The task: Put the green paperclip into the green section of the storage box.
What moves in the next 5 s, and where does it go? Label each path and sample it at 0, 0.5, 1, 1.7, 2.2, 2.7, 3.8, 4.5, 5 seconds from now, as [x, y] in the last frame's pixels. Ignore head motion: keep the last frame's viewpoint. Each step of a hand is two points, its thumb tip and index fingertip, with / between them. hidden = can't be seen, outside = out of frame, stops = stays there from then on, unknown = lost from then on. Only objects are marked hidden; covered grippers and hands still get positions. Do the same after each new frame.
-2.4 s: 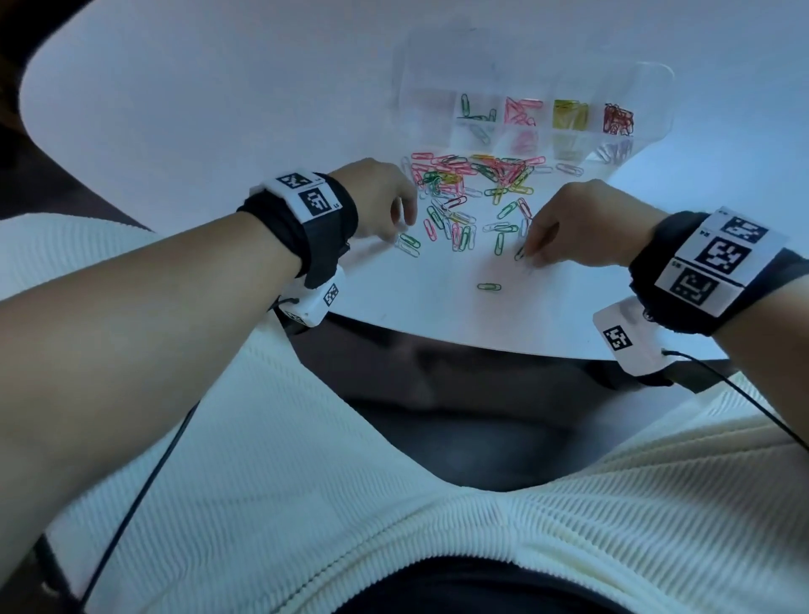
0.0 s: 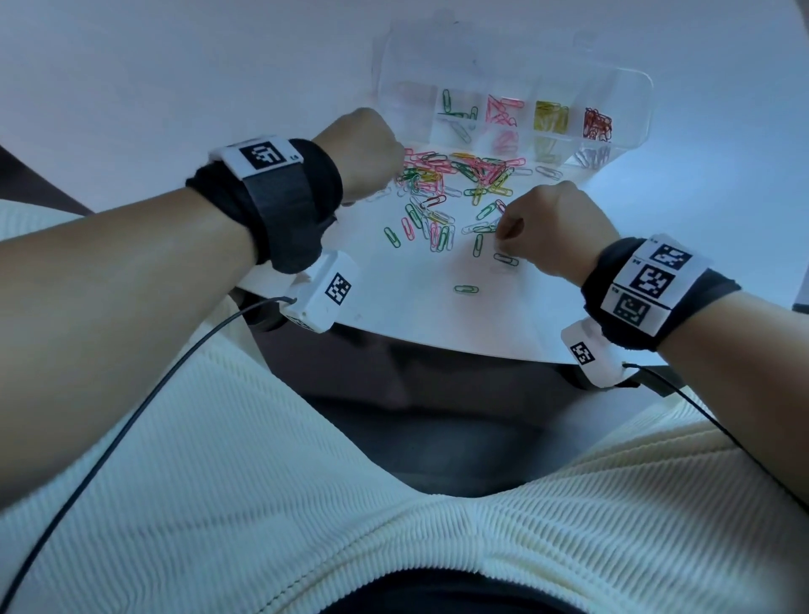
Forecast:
right hand: [506, 239]/[501, 239] [504, 242]/[493, 231] [536, 218]/[535, 225] [485, 265]/[502, 264] [393, 57]/[400, 64] [394, 104]/[401, 131] [565, 207]/[557, 206] [497, 123]/[498, 115] [512, 127]/[507, 129]

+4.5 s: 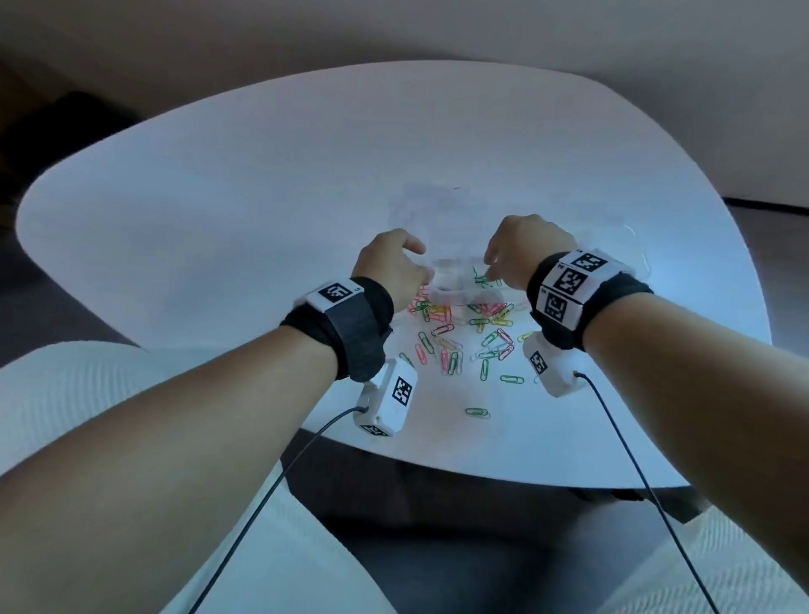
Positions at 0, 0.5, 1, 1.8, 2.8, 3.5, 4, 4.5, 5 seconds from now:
green paperclip: [477, 411] [477, 411] [477, 411] [477, 411] [482, 399] [474, 389] stops
left hand: [432, 271]/[425, 252] [431, 269]/[426, 251] [430, 267]/[426, 248] [427, 254]/[421, 253] [394, 327]/[399, 320] [437, 338]/[441, 328] [427, 336]/[427, 332] [440, 345]/[445, 350] [442, 347]/[445, 349]
right hand: [495, 269]/[495, 262] [507, 272]/[502, 271] [498, 280]/[504, 272] [483, 261]/[489, 272] [485, 409]/[476, 395] [482, 405]/[476, 372] [495, 400]/[478, 371] [494, 393]/[490, 373] [489, 395]/[506, 400]

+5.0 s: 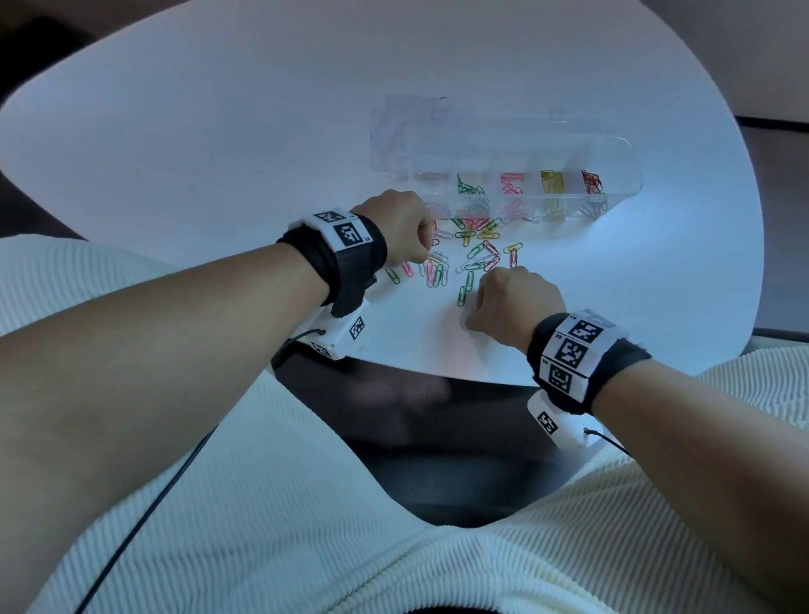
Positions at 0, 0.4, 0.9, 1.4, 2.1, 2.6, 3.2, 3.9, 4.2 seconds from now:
left hand: [425, 253]/[428, 254] [435, 254]/[452, 246] [416, 212]/[425, 216] [398, 148]/[400, 167] [396, 161]/[435, 148] [410, 161]/[441, 146] [425, 105]/[431, 125] [416, 171]/[402, 151] [416, 182]/[409, 156]
right hand: [473, 302]/[490, 307] [473, 307]/[489, 319] [519, 249]/[535, 240] [488, 254]/[494, 256] [500, 240]/[496, 248] [491, 144]/[508, 152] [476, 100]/[450, 163] [464, 186]/[462, 180] [482, 185]/[479, 188]

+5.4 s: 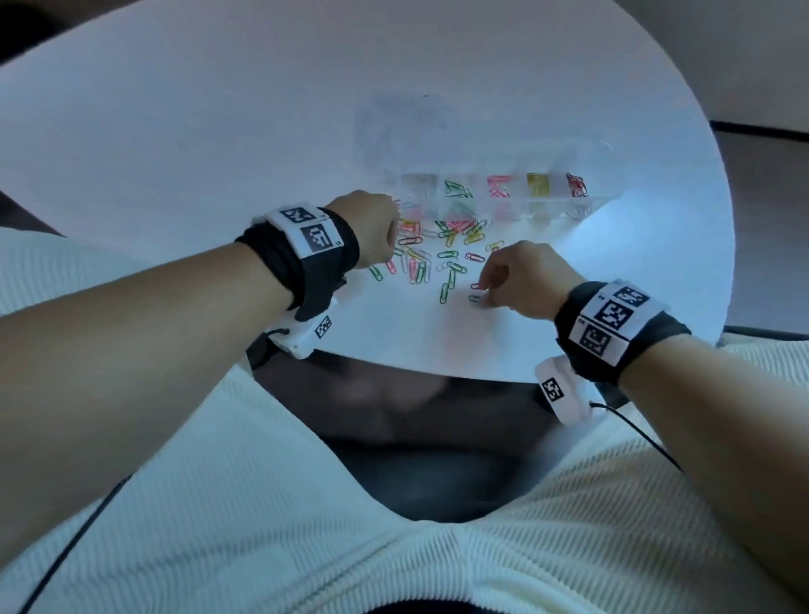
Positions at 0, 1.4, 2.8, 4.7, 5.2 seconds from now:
green paperclip: [375, 272] [394, 251] hidden hidden hidden
left hand: [383, 246]/[390, 249] [380, 252]/[383, 256] [421, 274]/[422, 258] [471, 153]/[477, 160] [441, 285]/[446, 279]
right hand: [478, 302]/[484, 289] [495, 300]/[495, 285] [459, 306]/[465, 307] [534, 147]/[512, 167] [476, 264]/[457, 263]

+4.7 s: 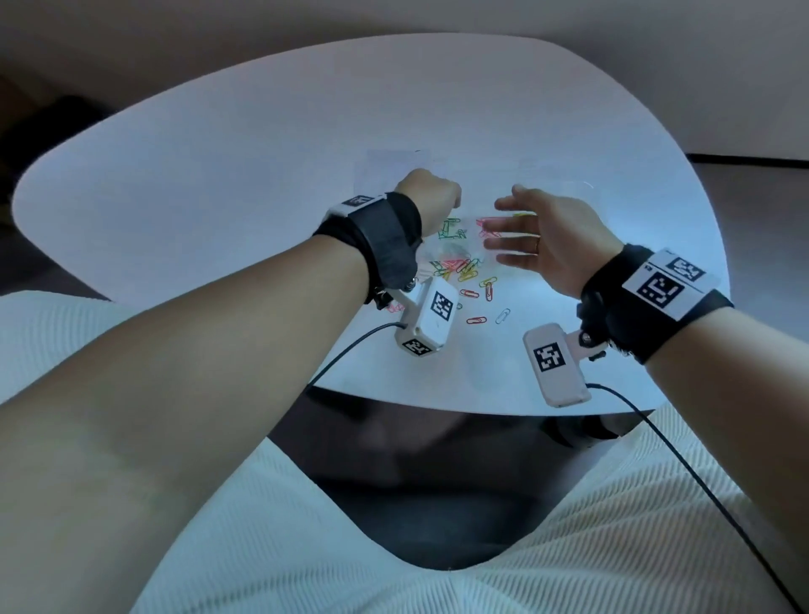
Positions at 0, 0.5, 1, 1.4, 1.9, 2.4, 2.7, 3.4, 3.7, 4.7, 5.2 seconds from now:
green paperclip: [444, 320] [444, 320] [464, 310] hidden hidden hidden hidden hidden hidden hidden hidden
green paperclip: hidden hidden [444, 291] [444, 291] [444, 291] [451, 311] [452, 311] hidden hidden hidden hidden
left hand: [455, 199]/[461, 204] [436, 320]/[441, 314] [449, 317]/[448, 316] [438, 330]/[446, 319] [378, 264]/[386, 269] [395, 284]/[396, 280] [390, 288]/[385, 290] [394, 306]/[376, 295] [385, 277]/[387, 279] [437, 194]/[443, 208] [472, 180]/[471, 193]
right hand: [511, 191]/[493, 209] [469, 299]/[452, 299] [469, 312]/[472, 311] [464, 321]/[478, 322] [484, 282]/[487, 285] [466, 308]/[459, 309] [457, 307]/[457, 304] [461, 303]/[474, 302] [489, 270]/[510, 273] [464, 163]/[461, 181] [515, 164]/[504, 178]

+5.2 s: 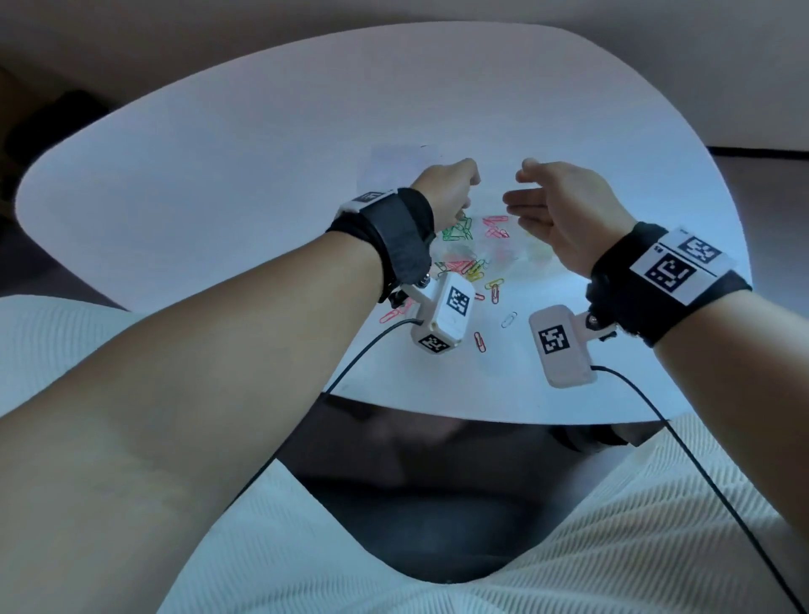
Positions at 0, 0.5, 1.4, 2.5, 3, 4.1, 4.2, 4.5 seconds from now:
left hand: [477, 179]/[476, 193] [387, 189]/[407, 187] [404, 289]/[412, 263] [404, 313]/[402, 302] [451, 303]/[474, 292] [464, 292]/[473, 289] [474, 288]/[479, 284] [501, 286]/[502, 283]
right hand: [523, 161]/[511, 177] [525, 232]/[521, 233] [504, 238]/[497, 245] [479, 341]/[475, 324] [531, 300]/[511, 307] [498, 304]/[506, 303] [498, 308]/[510, 309] [488, 316]/[501, 316]

